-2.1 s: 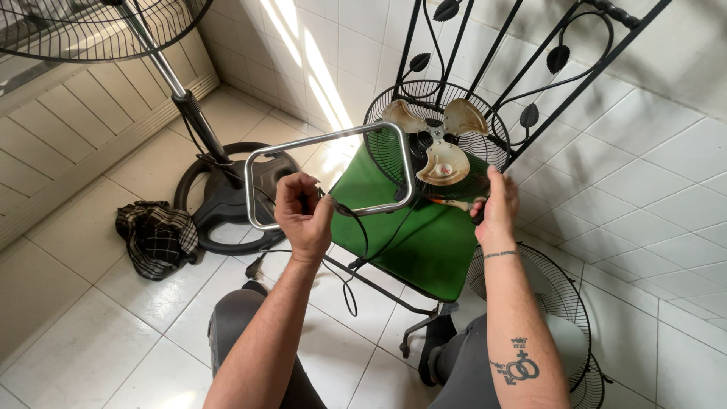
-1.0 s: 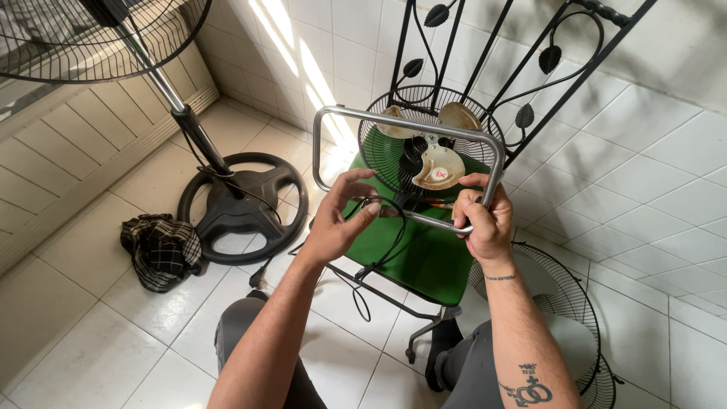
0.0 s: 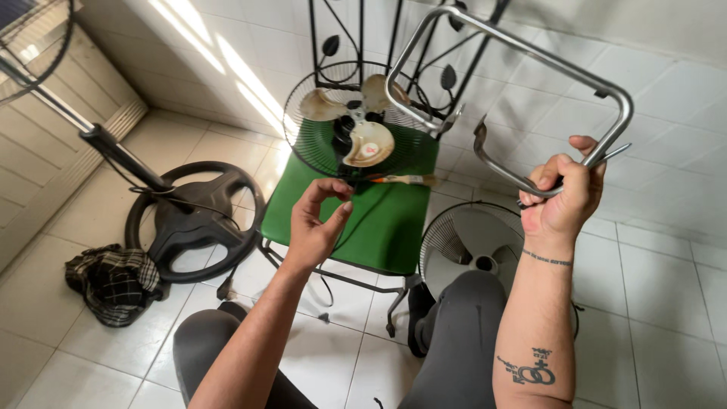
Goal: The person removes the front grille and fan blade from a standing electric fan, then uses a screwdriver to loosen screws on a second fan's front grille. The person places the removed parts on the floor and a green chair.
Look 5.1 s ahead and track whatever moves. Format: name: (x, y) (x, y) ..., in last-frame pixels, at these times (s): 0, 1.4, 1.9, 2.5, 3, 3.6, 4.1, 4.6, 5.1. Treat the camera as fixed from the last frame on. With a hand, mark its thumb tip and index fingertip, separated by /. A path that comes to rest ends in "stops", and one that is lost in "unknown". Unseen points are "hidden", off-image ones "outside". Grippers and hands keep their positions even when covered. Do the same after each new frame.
chrome tubular fan stand: (511, 100) (503, 247) (502, 246) (495, 245) stops
small fan head with rusty blades and black rear grille: (361, 123) (361, 123) (361, 123) (361, 123) (361, 123) (349, 115) (309, 120) (344, 149) (347, 155)
black-handled screwdriver: (577, 174) (511, 290) (476, 266) (394, 210) (315, 170) (404, 106) (366, 112) (389, 127) (387, 152)
left hand: (351, 205)/(345, 192) (477, 233)/(474, 221) (478, 234)/(481, 219) (406, 229)/(397, 201) (317, 174)/(329, 162) (366, 190)/(358, 147) (310, 175)/(313, 156) (326, 208)/(335, 202) (321, 200)/(310, 172)
right hand: (567, 162)/(577, 140) (527, 270)/(521, 273) (542, 253)/(532, 258) (389, 215)/(386, 211) (363, 168)/(367, 167) (407, 117)/(414, 110) (376, 124)/(380, 113) (394, 138)/(398, 131) (388, 160)/(393, 151)

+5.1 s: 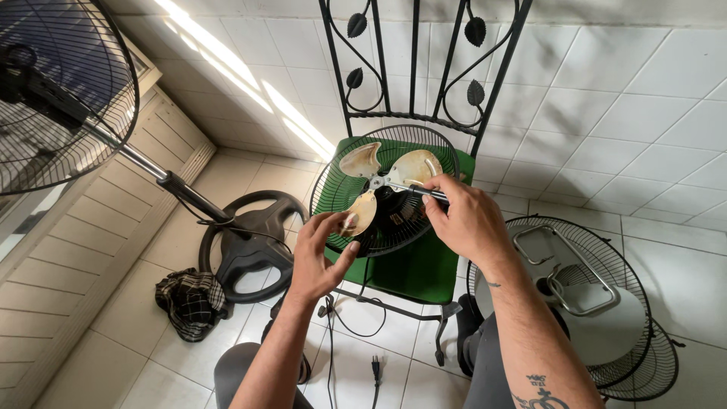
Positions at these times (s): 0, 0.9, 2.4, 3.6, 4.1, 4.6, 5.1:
black-handled screwdriver: (423, 191) (408, 196) stops
left hand: (356, 245)/(344, 215) (364, 233)/(357, 211) (371, 237)/(361, 216) (369, 236)/(363, 219) (369, 239)/(364, 221) (371, 241)/(365, 222) (376, 241)/(366, 222)
right hand: (424, 199)/(429, 188) (418, 207)/(421, 195) (407, 204)/(414, 201) (406, 208)/(417, 205) (408, 194)/(411, 194) (410, 206)/(413, 181) (412, 205)/(413, 189)

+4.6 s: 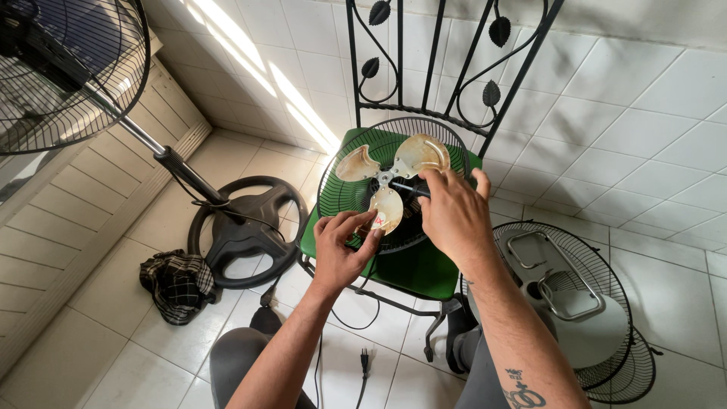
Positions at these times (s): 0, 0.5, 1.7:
left hand: (380, 234)/(374, 214) (386, 234)/(376, 214) (408, 237)/(378, 201)

